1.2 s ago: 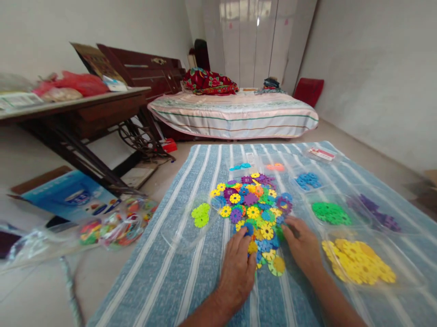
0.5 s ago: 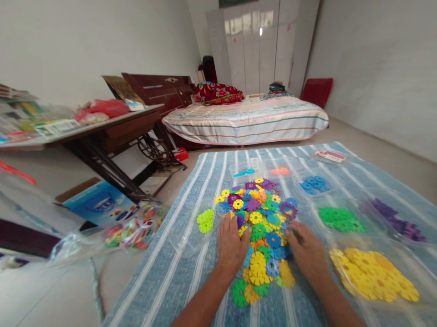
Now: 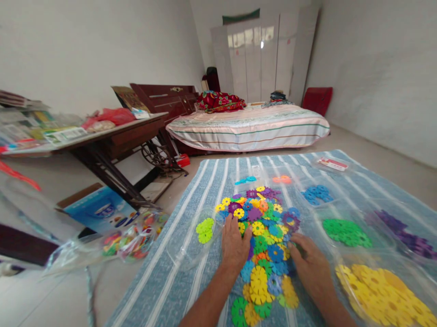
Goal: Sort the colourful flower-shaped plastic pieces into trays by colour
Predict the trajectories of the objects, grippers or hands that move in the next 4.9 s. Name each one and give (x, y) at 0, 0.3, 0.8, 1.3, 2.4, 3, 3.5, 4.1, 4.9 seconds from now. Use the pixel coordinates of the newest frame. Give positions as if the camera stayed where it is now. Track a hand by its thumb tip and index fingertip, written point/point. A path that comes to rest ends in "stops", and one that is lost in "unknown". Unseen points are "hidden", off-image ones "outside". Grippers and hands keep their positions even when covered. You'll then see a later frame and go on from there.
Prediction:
purple flower piece: hidden hidden hidden hidden (281, 236) (287, 236) (379, 199) hidden hidden
left hand: (248, 227)/(238, 217) (246, 213)/(236, 206) (239, 202)/(230, 202) (258, 228)/(250, 221) (275, 279)/(259, 251) (240, 245)/(235, 231) (206, 238)/(202, 230) (219, 229)/(217, 221) (254, 238)/(253, 231)
right hand: (291, 245)/(288, 241) (290, 245)/(288, 241) (289, 246)/(286, 242) (290, 244)/(287, 241) (285, 244)/(286, 234) (287, 244)/(283, 234) (380, 212)/(377, 206) (308, 266)/(303, 257) (292, 259)/(294, 247)

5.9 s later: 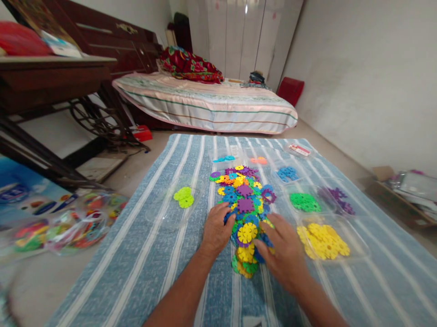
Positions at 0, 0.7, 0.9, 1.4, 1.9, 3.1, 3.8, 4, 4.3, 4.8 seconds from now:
yellow flower piece: (249, 232) (295, 223) (324, 228) hidden hidden hidden hidden hidden hidden hidden
blue flower piece: hidden hidden hidden hidden hidden (263, 214) (291, 187) (289, 186) (287, 184) (283, 181)
right hand: (262, 239)/(263, 225) (299, 234)/(297, 229) (320, 237)/(321, 233) (241, 243)/(240, 232) (282, 238)/(278, 233) (270, 211)/(266, 218) (290, 184)/(295, 192) (284, 202)/(290, 212) (285, 206)/(290, 215) (280, 182)/(285, 183)

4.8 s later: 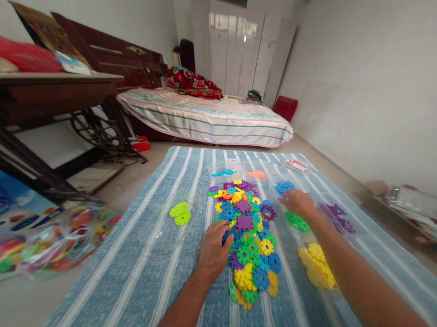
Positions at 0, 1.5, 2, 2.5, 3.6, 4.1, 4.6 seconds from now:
purple square piece: (244, 223) (247, 221) (338, 213) hidden hidden hidden hidden
purple ring piece: (268, 213) (268, 213) (268, 213) (268, 213) (268, 213) (267, 211) (317, 191)
right hand: (280, 198)/(285, 199) (246, 229)/(245, 218) (333, 203)/(340, 202) (274, 178)/(269, 172) (263, 197)/(262, 195) (267, 215)/(265, 215) (315, 199)/(312, 200)

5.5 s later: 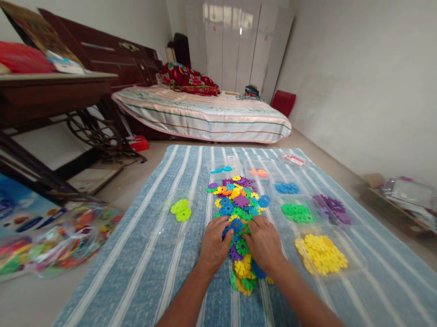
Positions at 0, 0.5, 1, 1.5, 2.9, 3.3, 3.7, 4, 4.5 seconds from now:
green flower piece: (246, 233) (297, 209) hidden hidden hidden hidden hidden hidden hidden
green flower piece: hidden (251, 221) (250, 221) (264, 212) hidden hidden hidden hidden hidden
right hand: (247, 233)/(248, 230) (290, 209)/(290, 208) (249, 221)/(250, 219) (270, 212)/(269, 216) (284, 206)/(283, 206) (249, 241)/(249, 239) (241, 233)/(242, 228) (242, 232)/(242, 229) (244, 231)/(245, 230)

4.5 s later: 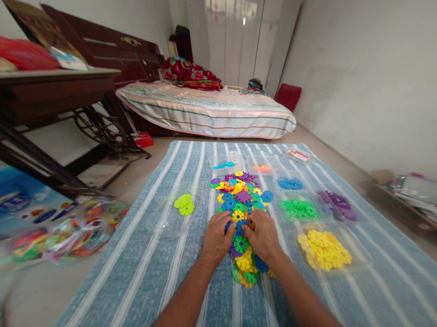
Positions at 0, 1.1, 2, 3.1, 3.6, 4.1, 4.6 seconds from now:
orange flower piece: (249, 224) (247, 226) (259, 165) stops
yellow flower piece: hidden hidden (246, 260) (246, 260) (243, 262) (313, 235) hidden
right hand: (246, 226)/(247, 225) (247, 231)/(248, 223) (258, 187)/(257, 188) (269, 230)/(269, 225) (247, 267)/(242, 260) (308, 247)/(306, 244) (246, 265)/(242, 260)

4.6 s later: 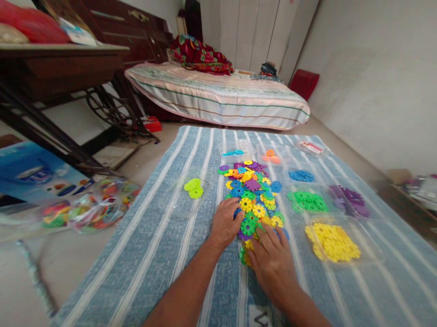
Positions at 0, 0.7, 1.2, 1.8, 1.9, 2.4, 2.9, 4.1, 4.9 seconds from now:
yellow flower piece: (250, 243) (251, 241) (326, 231) hidden hidden hidden hidden hidden hidden
green flower piece: (249, 226) (249, 226) (249, 226) (249, 219) (250, 217) (293, 195) hidden hidden hidden
yellow flower piece: (246, 204) (246, 204) (246, 204) (246, 204) (246, 204) (246, 204) (246, 204) (246, 204) (309, 209)
right hand: (251, 247)/(248, 243) (255, 249)/(252, 243) (318, 231)/(320, 229) (245, 227)/(245, 222) (249, 226)/(247, 224) (288, 209)/(286, 204) (257, 213)/(257, 210) (251, 206)/(253, 204) (315, 215)/(316, 217)

